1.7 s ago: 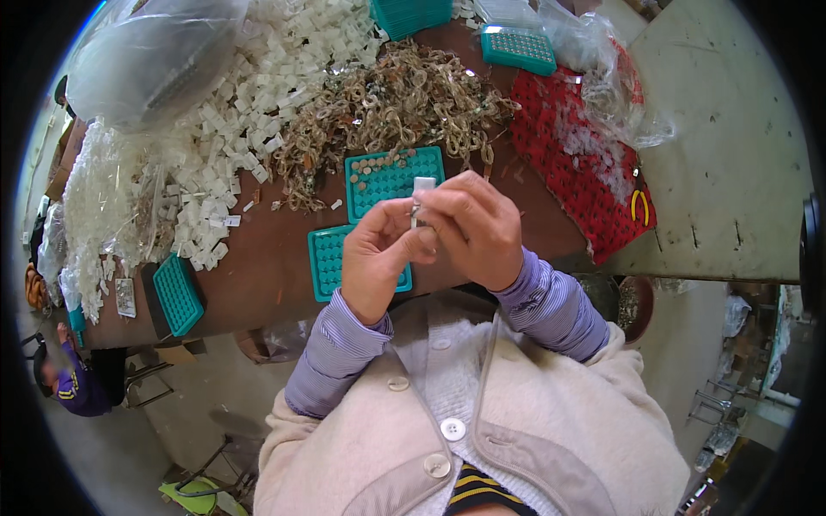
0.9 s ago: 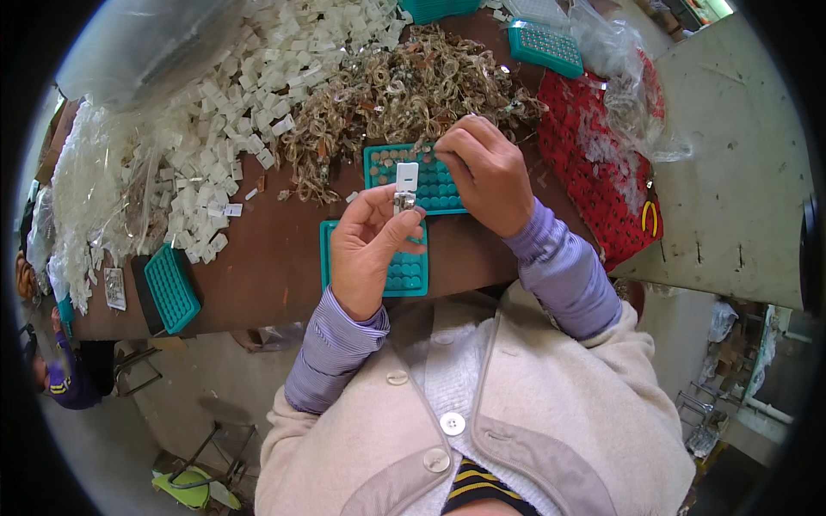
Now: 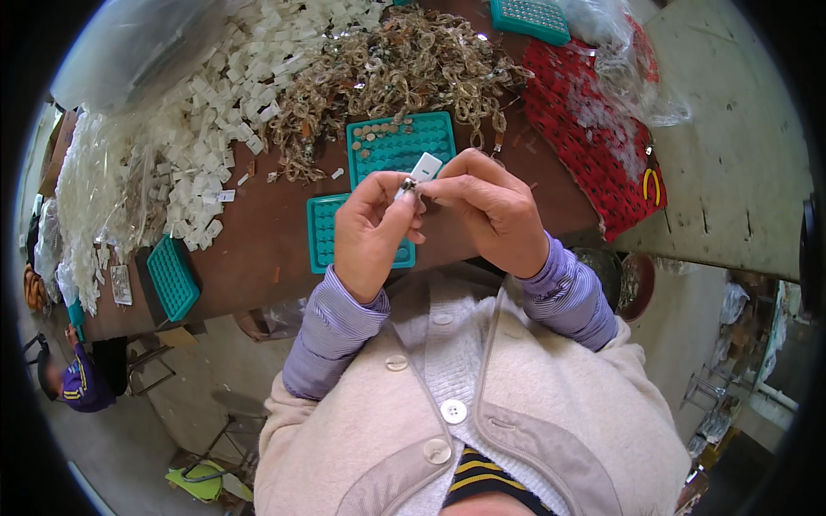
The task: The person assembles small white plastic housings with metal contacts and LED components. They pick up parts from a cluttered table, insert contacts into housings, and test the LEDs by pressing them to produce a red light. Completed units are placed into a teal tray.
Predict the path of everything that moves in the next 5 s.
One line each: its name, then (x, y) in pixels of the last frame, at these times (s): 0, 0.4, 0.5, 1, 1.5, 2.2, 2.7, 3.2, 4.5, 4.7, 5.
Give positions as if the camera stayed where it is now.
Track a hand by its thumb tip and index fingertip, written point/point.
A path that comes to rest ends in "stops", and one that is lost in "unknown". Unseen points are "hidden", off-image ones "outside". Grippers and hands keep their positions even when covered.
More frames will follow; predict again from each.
white plastic housing: (417, 178) (443, 189) (446, 190) (464, 205) (523, 205) (499, 175) (511, 203) (415, 176) (433, 211) (436, 217) hidden
coiled LED wire string: hidden hidden hidden (456, 244) (486, 221) (523, 193) (503, 234) (431, 204) (423, 279) hidden hidden
coiled LED wire string: hidden hidden hidden hidden hidden hidden (507, 164) (484, 159) (492, 205) (505, 211) (489, 205)
button cell battery: (414, 186) (447, 203) (448, 204) (460, 209) hidden hidden hidden hidden hidden hidden hidden
left hand: (416, 201)/(418, 180) (446, 216)/(443, 192) (450, 217)/(446, 192) (452, 214)/(459, 201) (513, 202)/(513, 203) (495, 175)/(504, 163) (508, 207)/(512, 199) (396, 153)/(433, 155) (449, 194)/(446, 188) (471, 202)/(463, 196) (461, 202)/(449, 199)
right hand: (445, 198)/(434, 181) (457, 203)/(459, 185) (463, 210)/(462, 192) (484, 195)/(495, 189) (520, 222)/(544, 214) (594, 145)/(595, 147) (534, 218)/(544, 217) (501, 149)/(496, 135) (505, 207)/(503, 202) (510, 198)/(504, 200) (490, 202)/(501, 193)

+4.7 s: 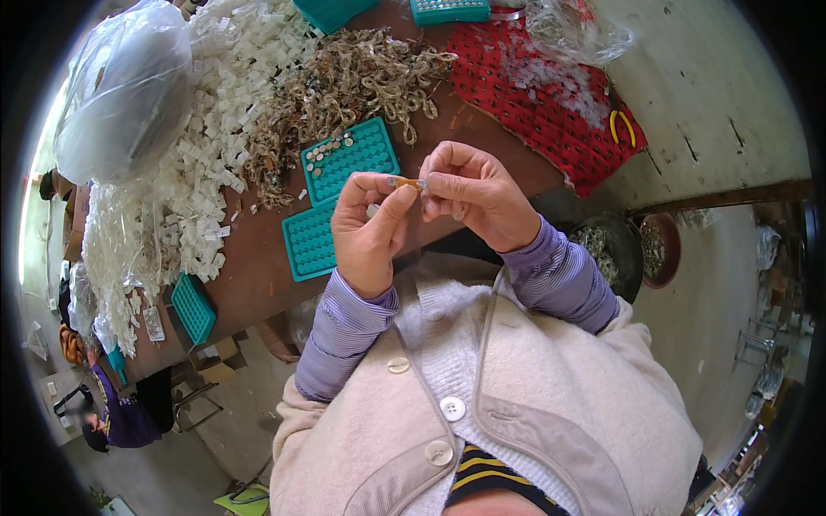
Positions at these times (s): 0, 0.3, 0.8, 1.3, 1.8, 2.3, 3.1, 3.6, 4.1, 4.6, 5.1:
white plastic housing: hidden hidden hidden hidden (306, 173) (317, 198) (353, 200) (344, 208) (343, 206) (340, 208) (276, 197)
coiled LED wire string: (429, 188) (410, 187) (356, 217) (364, 211) (306, 204) (324, 215) (363, 218) (389, 219) (391, 221) (357, 223) (303, 206)
left hand: (402, 190)/(395, 186) (392, 192)/(383, 192) (354, 215)/(358, 220) (240, 172)/(230, 183) (283, 196)/(294, 174) (328, 209)/(324, 206) (362, 228)/(345, 213) (359, 220)/(347, 206) (362, 219)/(348, 213) (351, 226)/(350, 224) (275, 209)/(282, 197)
right hand: (433, 176)/(431, 179) (414, 184)/(424, 173) (382, 213)/(376, 213) (383, 208)/(378, 206) (330, 206)/(328, 202) (337, 201)/(337, 200) (377, 219)/(378, 217) (385, 218)/(389, 215) (385, 218)/(387, 214) (366, 228)/(370, 221) (326, 173)/(323, 164)

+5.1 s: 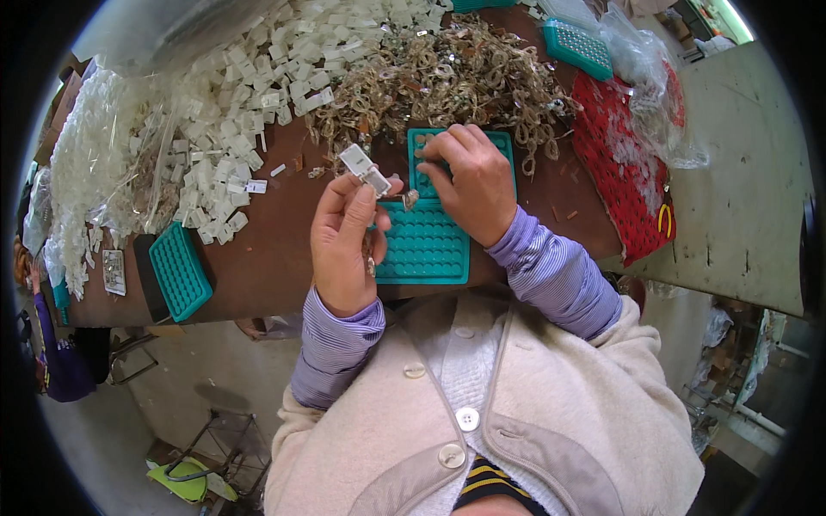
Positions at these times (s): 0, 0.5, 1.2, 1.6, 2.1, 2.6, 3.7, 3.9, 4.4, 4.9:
white plastic housing: (364, 170) (385, 180) (439, 183) (381, 168) (457, 199) (503, 227) (559, 201) (570, 216) (555, 219) (546, 221)
coiled LED wire string: (408, 199) (411, 217) (443, 240) (394, 217) (439, 236) (485, 256) (572, 217) (558, 218) (565, 252) (532, 255)
left hand: (361, 186)/(369, 172) (376, 201)/(383, 182) (434, 214)/(434, 195) (379, 188)/(384, 176) (465, 231)/(457, 204) (487, 232)/(496, 217) (557, 204)/(556, 194) (572, 232)/(575, 204) (554, 219)/(564, 211) (534, 219)/(538, 223)
right hand: (427, 165)/(432, 154) (430, 162)/(430, 156) (467, 200)/(459, 186) (433, 147)/(431, 142) (470, 218)/(480, 203) (524, 215)/(538, 214) (618, 176)/(624, 177) (613, 195)/(619, 197) (592, 235)/(603, 235) (551, 231)/(567, 228)

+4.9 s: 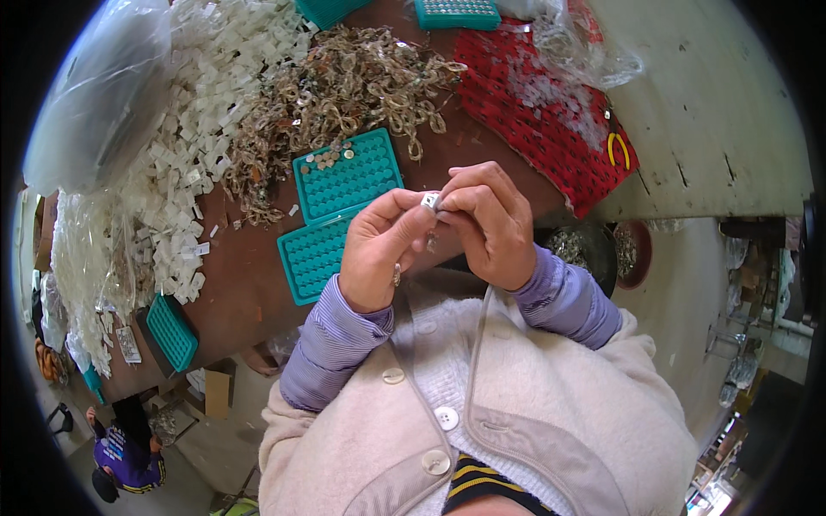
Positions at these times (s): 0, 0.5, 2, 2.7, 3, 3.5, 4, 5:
white plastic housing: (430, 203) (373, 207) hidden hidden hidden hidden hidden hidden
white plastic housing: (200, 249) (200, 249) (200, 249) (200, 249) (200, 249) (200, 249) (200, 249) (326, 224)
coiled LED wire string: (430, 241) (384, 236) hidden hidden hidden hidden hidden hidden
coiled LED wire string: (435, 119) (450, 111) (466, 134) (413, 155) (380, 189) (363, 224) (342, 227) (340, 235)
left hand: (417, 205)/(430, 206) (353, 167)/(385, 193) (434, 168)/(449, 136) (359, 157)/(356, 145) (342, 206)/(339, 194) (358, 236)/(362, 212) (208, 256)/(198, 238) (339, 243)/(319, 227)
right hand: (436, 211)/(449, 203) (475, 120)/(481, 116) (474, 154)/(480, 142) (389, 160)/(394, 145) (394, 185)/(397, 177) (381, 224)/(379, 215) (371, 216)/(368, 216) (352, 232)/(358, 233)

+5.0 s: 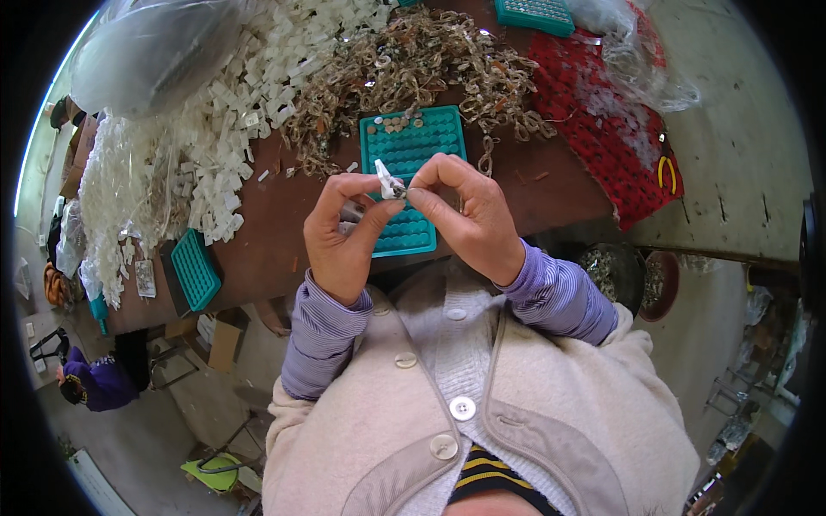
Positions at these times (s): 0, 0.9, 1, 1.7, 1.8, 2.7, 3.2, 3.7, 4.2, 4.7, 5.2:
white plastic housing: (388, 182) (418, 181) (418, 180) (365, 143) (365, 143) (420, 156) (368, 152) (437, 170) (451, 191) (524, 189) (508, 162)
coiled LED wire string: (405, 191) (437, 207) (441, 214) (409, 184) (408, 183) (438, 216) (395, 195) (446, 219) (454, 242) (541, 224) (514, 194)
button cell battery: hidden hidden hidden (418, 111) (419, 110) (411, 165) (371, 164) (430, 179) (451, 195) hidden hidden
left hand: (396, 204)/(380, 184) (414, 196)/(415, 185) (417, 196)/(418, 187) (356, 158)/(372, 145) (356, 158)/(373, 145) (422, 182)/(423, 159) (373, 169)/(379, 155) (441, 197)/(437, 170) (438, 202)/(449, 191) (513, 190)/(514, 195) (487, 152)/(503, 161)
right hand: (413, 194)/(419, 196) (444, 203)/(454, 201) (444, 204)/(453, 201) (432, 116)/(430, 110) (433, 116)/(429, 110) (435, 173)/(420, 164) (415, 126)/(410, 122) (447, 180)/(448, 163) (471, 176)/(473, 167) (523, 206)/(545, 200) (535, 181)/(553, 146)

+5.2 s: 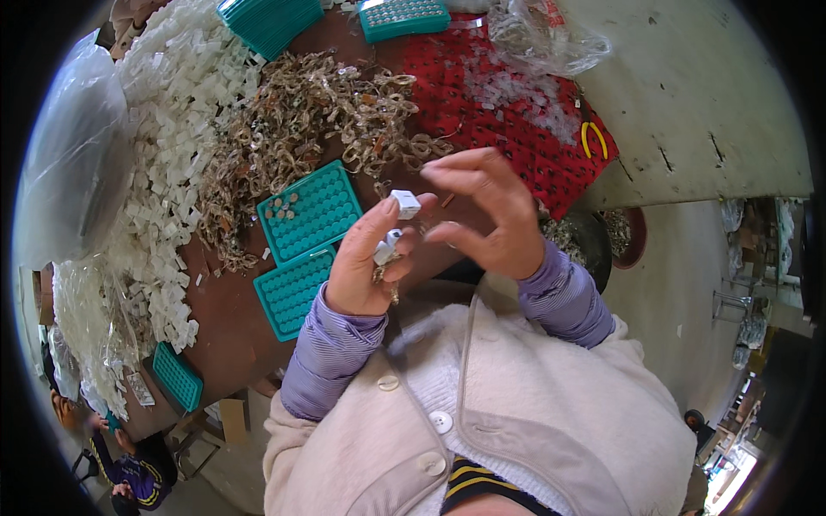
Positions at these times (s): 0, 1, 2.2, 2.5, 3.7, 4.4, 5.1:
white plastic housing: (404, 204) (434, 235) (418, 239) (414, 252) (334, 288) (298, 302) hidden
coiled LED wire string: (421, 232) hidden (434, 268) (425, 282) (365, 334) (332, 343) hidden
coiled LED wire string: hidden hidden hidden hidden (421, 256) (349, 263) (330, 284)
left hand: (380, 200)/(401, 201) (426, 242)/(428, 227) (406, 243)/(420, 228) (405, 254)/(414, 244) (381, 265)/(374, 254) (329, 274)/(321, 247) (185, 257)/(177, 262)
right hand: (434, 219)/(438, 178) (436, 245)/(450, 234) (442, 244)/(453, 238) (432, 256)/(438, 256) (422, 254)/(416, 220) (361, 262)/(363, 255) (344, 277)/(339, 281)

